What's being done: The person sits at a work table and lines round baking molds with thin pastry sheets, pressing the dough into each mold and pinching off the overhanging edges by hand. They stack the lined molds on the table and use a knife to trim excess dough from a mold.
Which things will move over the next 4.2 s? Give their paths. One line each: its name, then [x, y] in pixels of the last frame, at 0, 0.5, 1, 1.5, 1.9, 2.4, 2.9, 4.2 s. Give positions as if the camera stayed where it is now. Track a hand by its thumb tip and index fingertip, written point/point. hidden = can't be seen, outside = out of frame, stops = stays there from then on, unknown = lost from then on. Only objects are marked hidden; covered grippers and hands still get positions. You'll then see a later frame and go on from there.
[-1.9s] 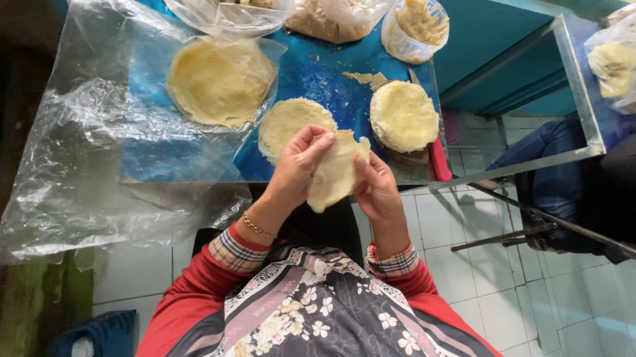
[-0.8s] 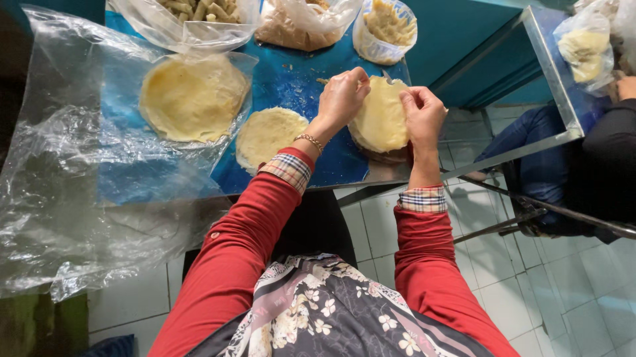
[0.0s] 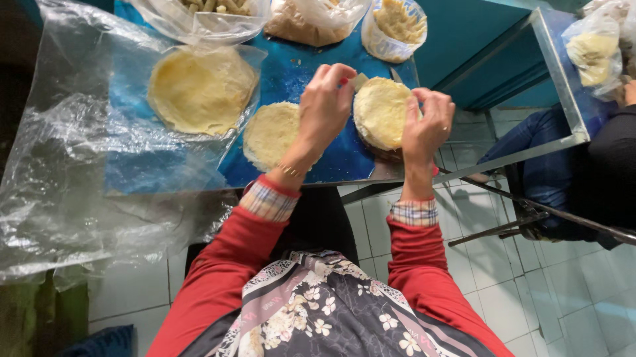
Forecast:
small stack of pastry sheets: [271, 135] [281, 133] [284, 134] [284, 130] [285, 128] [285, 122] [288, 127] [300, 133]
left hand: [350, 82]/[350, 76] [269, 177]/[269, 175] [275, 159]/[277, 163] [274, 156]/[273, 158] [279, 154]/[275, 154] [282, 148]/[279, 146] [283, 148]/[280, 145] [289, 146]/[283, 145]
right hand: [408, 97]/[414, 90] [296, 159]/[297, 153] [290, 168]/[292, 158] [285, 154]/[284, 150] [287, 147]/[288, 141] [287, 147]/[290, 137] [294, 146]/[294, 140] [309, 136]/[315, 132]

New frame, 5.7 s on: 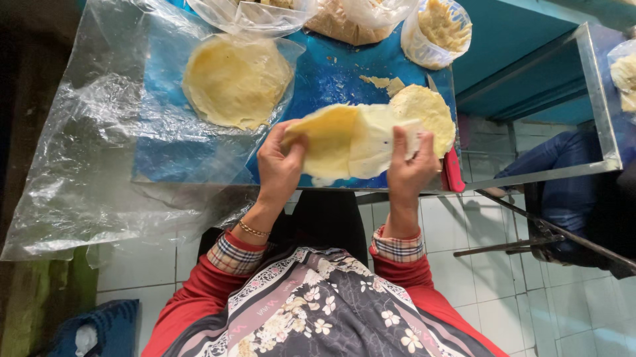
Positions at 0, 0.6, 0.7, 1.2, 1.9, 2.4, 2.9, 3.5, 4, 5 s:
small stack of pastry sheets: [324, 142] [313, 140] [313, 140] [313, 140] [313, 140] [313, 140] [313, 140] [313, 140] [313, 140] [332, 132]
thin round pastry sheet: [383, 139] [408, 147] [408, 152] [387, 177] [430, 144] [420, 122] stops
left hand: [303, 136]/[303, 120] [353, 156]/[342, 124] [369, 153]/[365, 129] [392, 155]/[389, 151] [423, 114]/[424, 116] [413, 88]/[411, 87] [409, 101]/[402, 90] [346, 132]/[345, 123] [287, 180]/[288, 174] [340, 169]/[337, 156]
right hand: [397, 130]/[408, 136] [437, 132]/[428, 124] [436, 139]/[424, 137] [424, 140]/[439, 130] [458, 122]/[458, 120] [442, 98]/[447, 97] [442, 106]/[454, 99] [375, 151]/[383, 141] [310, 188]/[314, 177] [336, 145]/[344, 135]

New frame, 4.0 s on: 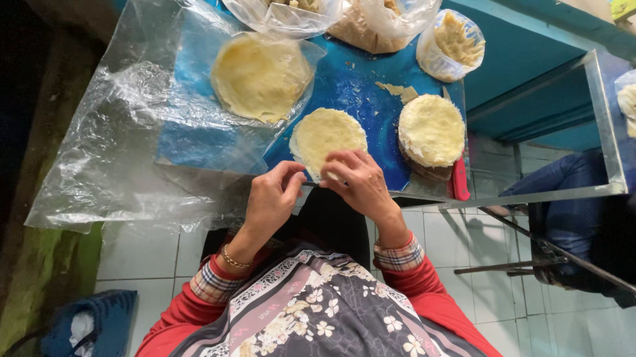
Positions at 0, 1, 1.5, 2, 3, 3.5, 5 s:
small stack of pastry sheets: [328, 140] [349, 128] [356, 143] [356, 137] [346, 137] [347, 159] [338, 146]
left hand: [302, 172]/[303, 167] [355, 164]/[352, 151] [354, 145]/[351, 140] [355, 161]/[351, 146] [340, 149]/[340, 149] [341, 150]/[349, 135] [329, 156]/[328, 153]
right hand: [324, 182]/[328, 171] [351, 142]/[359, 134] [373, 145]/[367, 140] [381, 137]/[372, 136] [347, 160]/[350, 155] [377, 140]/[396, 115] [351, 143]/[348, 144]

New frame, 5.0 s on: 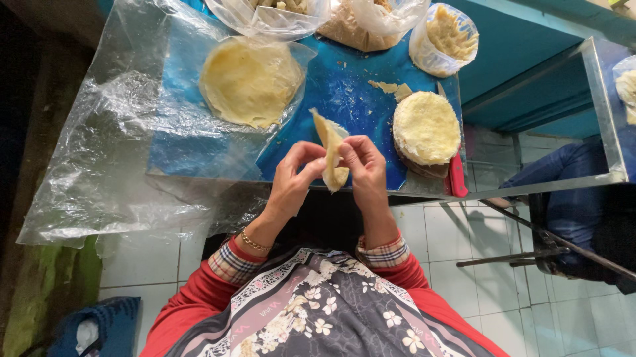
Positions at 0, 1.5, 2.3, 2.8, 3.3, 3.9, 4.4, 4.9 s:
small stack of pastry sheets: [332, 149] [320, 149] [314, 149] [315, 150] [314, 153] [329, 154] [325, 160] [331, 153]
thin round pastry sheet: hidden [381, 146] [508, 78] [430, 119] [430, 121] [427, 127] stops
left hand: [323, 160]/[322, 156] [293, 146]/[291, 141] [297, 143]/[295, 137] [299, 145]/[297, 138] [300, 148]/[298, 140] [317, 143]/[330, 141] [315, 148]/[318, 146] [323, 148]/[327, 137]
right hand: [345, 146]/[342, 147] [409, 128]/[412, 140] [514, 73]/[520, 70] [423, 141]/[424, 132] [415, 148]/[418, 140] [338, 158]/[346, 147] [330, 172]/[337, 160] [340, 157]/[343, 137]

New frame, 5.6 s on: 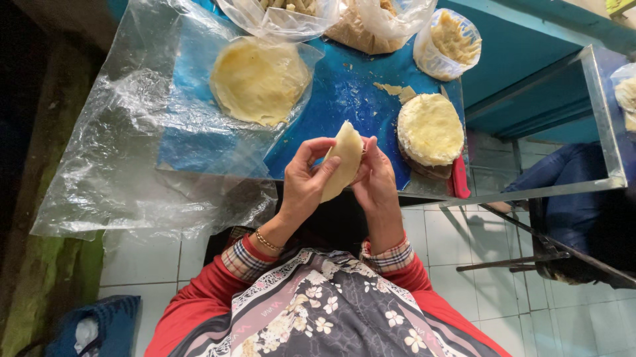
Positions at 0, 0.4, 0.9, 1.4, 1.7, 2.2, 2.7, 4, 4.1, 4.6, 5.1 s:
small stack of pastry sheets: [342, 161] [336, 153] [340, 153] [333, 152] [345, 152] [347, 162] [322, 147] [302, 157] [303, 157] [342, 149] [336, 163]
thin round pastry sheet: hidden hidden hidden hidden hidden hidden [376, 146] [435, 120] stops
left hand: [338, 158]/[334, 142] [326, 144]/[327, 132] [331, 143]/[330, 128] [316, 144]/[319, 145] [340, 163]/[342, 157] [346, 157]/[342, 146] [292, 138]/[297, 137] [299, 138]/[301, 136] [299, 138]/[302, 137] [342, 143]/[342, 130] [330, 158]/[331, 157]
right hand: [376, 143]/[352, 138] [361, 158]/[349, 148] [355, 161]/[350, 156] [362, 151]/[352, 149] [358, 146]/[355, 141] [353, 146]/[352, 145] [405, 133]/[403, 133] [428, 146]/[428, 134] [426, 150]/[426, 136] [344, 189]/[360, 154] [346, 170]/[348, 156]

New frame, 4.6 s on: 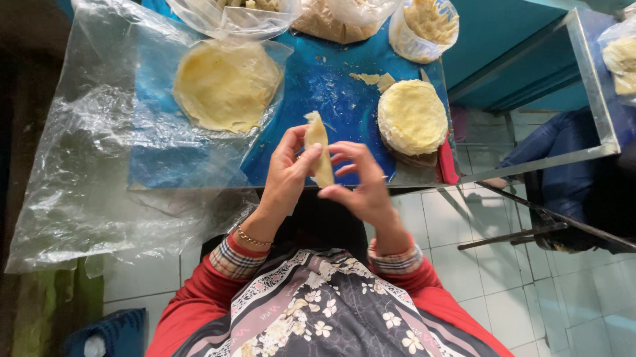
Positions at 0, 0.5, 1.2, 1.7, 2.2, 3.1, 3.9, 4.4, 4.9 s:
small stack of pastry sheets: [318, 150] [314, 165] [317, 158] [318, 163] [319, 170] [242, 171] [257, 166] [280, 166] [330, 168]
thin round pastry sheet: hidden hidden hidden hidden hidden [405, 166] [412, 110] [413, 112] [412, 118]
left hand: [317, 144]/[317, 130] [307, 160]/[308, 159] [320, 172]/[322, 170] [302, 161]/[303, 157] [326, 175]/[324, 165] [234, 152]/[234, 152] [251, 146]/[251, 148] [283, 153]/[283, 146] [309, 157]/[313, 150]
right hand: [324, 191]/[336, 155] [324, 172]/[325, 157] [322, 177]/[330, 167] [334, 163]/[334, 161] [329, 162]/[324, 157] [419, 137]/[415, 140] [407, 124]/[409, 118] [391, 144]/[409, 124] [356, 160]/[351, 157]

